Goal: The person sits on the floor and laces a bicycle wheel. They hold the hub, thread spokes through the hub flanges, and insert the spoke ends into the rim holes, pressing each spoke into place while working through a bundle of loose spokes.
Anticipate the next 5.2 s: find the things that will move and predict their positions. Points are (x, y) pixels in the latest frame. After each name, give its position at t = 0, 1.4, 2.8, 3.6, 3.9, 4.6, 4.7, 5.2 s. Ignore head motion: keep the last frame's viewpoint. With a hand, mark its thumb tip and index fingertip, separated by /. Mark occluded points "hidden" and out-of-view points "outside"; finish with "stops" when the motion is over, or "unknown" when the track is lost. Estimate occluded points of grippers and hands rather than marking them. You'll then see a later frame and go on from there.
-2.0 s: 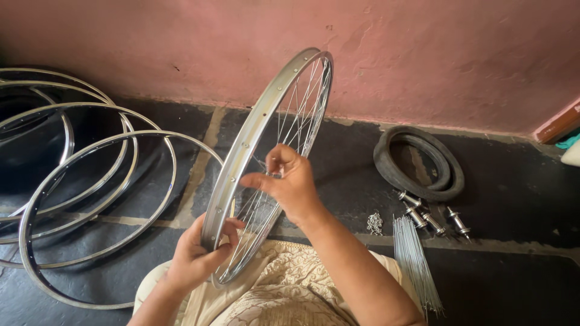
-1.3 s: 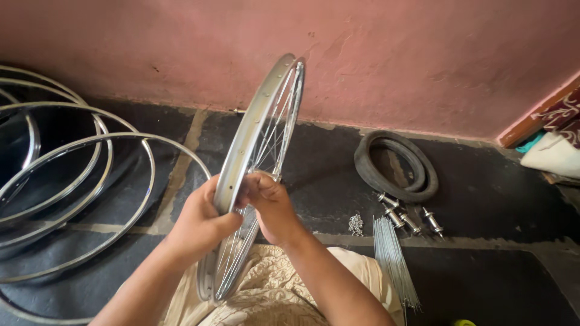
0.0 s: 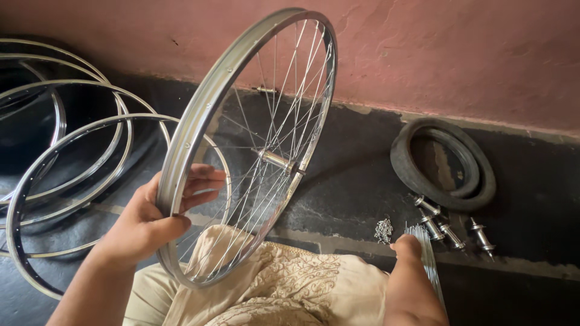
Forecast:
spoked bicycle wheel: (254, 152) (308, 111) (339, 98) (336, 96) (330, 97) (321, 102) stops
left hand: (177, 224)/(206, 166) (303, 179)/(303, 156) (356, 146)/(358, 149) (352, 148)/(353, 149) (347, 151)/(348, 152) (339, 157)/(344, 158) stops
right hand: (385, 243)/(392, 244) (361, 202)/(357, 202) (340, 223)/(341, 218) (367, 152)/(368, 135) (358, 155)/(359, 139) (349, 159)/(353, 148) stops

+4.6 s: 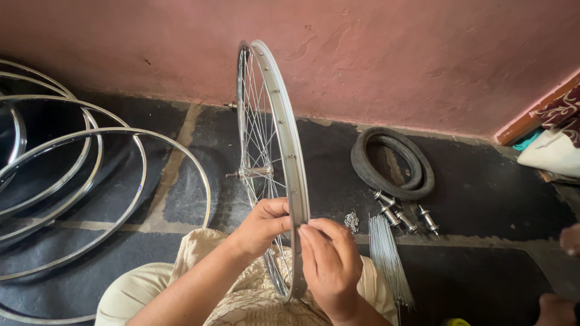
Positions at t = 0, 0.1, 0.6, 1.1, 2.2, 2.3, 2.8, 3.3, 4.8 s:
spoked bicycle wheel: (273, 169) (272, 170) (271, 170) (271, 170) (262, 170) (263, 170) (262, 169) (264, 173) (257, 184)
small spoke nipple: (300, 226) (302, 222) (301, 226) (310, 232) hidden hidden hidden hidden hidden
left hand: (295, 221)/(301, 221) (295, 222)/(301, 222) (292, 224)/(297, 223) (293, 225)/(294, 228) (285, 231)/(295, 224) (285, 230)/(296, 226) (284, 228)/(297, 226) (289, 236)/(300, 237) (282, 256)/(292, 260)
right hand: (303, 232)/(306, 224) (303, 233)/(304, 224) (300, 233)/(302, 225) (311, 234)/(318, 229) (289, 241)/(289, 233) (292, 244)/(291, 230) (295, 255)/(295, 232) (279, 290)/(309, 263) (269, 309)/(297, 285)

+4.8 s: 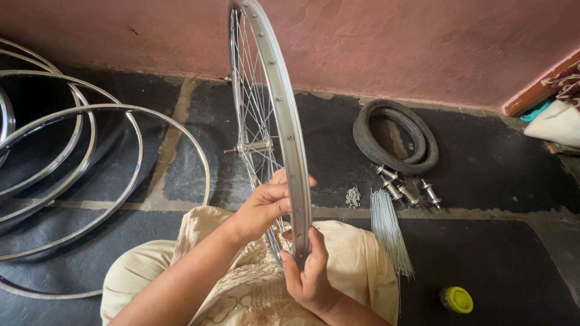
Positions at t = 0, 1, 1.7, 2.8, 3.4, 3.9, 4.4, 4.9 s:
spoked bicycle wheel: (270, 140) (271, 143) (273, 140) (230, 130) (252, 132) (248, 131) (245, 125) (245, 119)
left hand: (297, 205)/(306, 209) (287, 166)/(291, 158) (287, 134)/(300, 133) (215, 119)/(197, 74) (221, 123)/(228, 74) (227, 91)/(200, 60) (259, 41)/(246, 27) (244, 50)/(232, 35)
right hand: (285, 255)/(311, 231) (286, 254)/(312, 229) (288, 251)/(312, 229) (234, 291)/(222, 253) (249, 293)/(237, 259) unknown

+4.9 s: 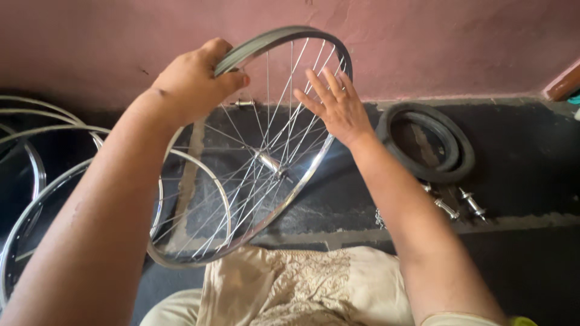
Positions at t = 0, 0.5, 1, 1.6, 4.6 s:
spoked bicycle wheel: (254, 152) (251, 143) (256, 147) (256, 147) (453, 154)
left hand: (244, 80)/(231, 65) (249, 50)/(231, 40) (267, 44)/(244, 41) (265, 44)/(245, 10) unknown
right hand: (329, 93)/(287, 82) (261, 228)/(276, 188) (291, 117)/(298, 75) (286, 259)/(263, 226) (395, 190)/(403, 190)

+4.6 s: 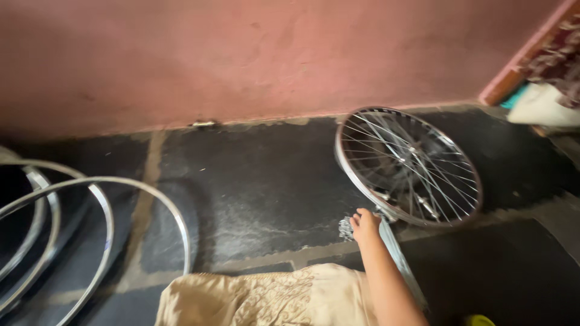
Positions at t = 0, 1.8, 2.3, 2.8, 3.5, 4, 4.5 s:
steel wheel hub: hidden hidden (383, 214) (311, 222) (179, 295) (186, 289) (189, 288)
right hand: (359, 205)/(367, 204) (392, 211)/(410, 223) (393, 213)/(409, 224) (321, 217)/(328, 221) (378, 242)/(384, 237) (390, 275)/(402, 274) (400, 271)/(406, 269)

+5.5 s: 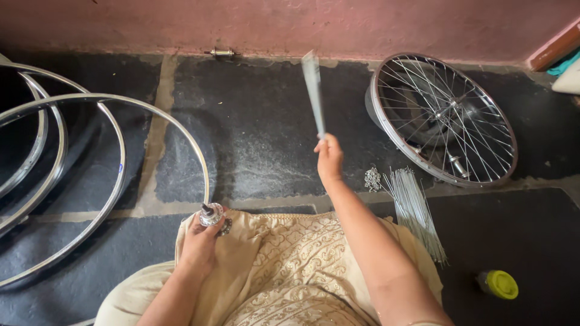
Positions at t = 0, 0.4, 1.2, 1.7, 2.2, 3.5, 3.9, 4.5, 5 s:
steel wheel hub: (213, 218) (216, 219) (220, 221) (218, 221) (238, 198) (239, 194) (244, 198) (244, 203) (250, 204)
small bunch of spokes: (315, 101) (334, 133) (308, 171) (305, 176) (306, 177) (302, 178) (302, 178) (307, 176) (308, 177)
single steel spoke: hidden hidden hidden hidden hidden (274, 232) (264, 214) hidden hidden
left hand: (222, 218)/(220, 208) (224, 221)/(222, 209) (231, 227)/(224, 211) (231, 225)/(223, 210) (252, 206)/(238, 191) (243, 199)/(231, 183) (248, 203)/(241, 187) (246, 208)/(241, 188) (265, 209)/(255, 199)
right hand: (321, 140)/(319, 136) (324, 156)/(322, 154) (307, 192)/(307, 191) (316, 196)/(323, 191) (316, 196)/(322, 196) (306, 288)/(308, 281) (290, 264)/(281, 250) (312, 194)/(315, 193) (314, 190)/(316, 189)

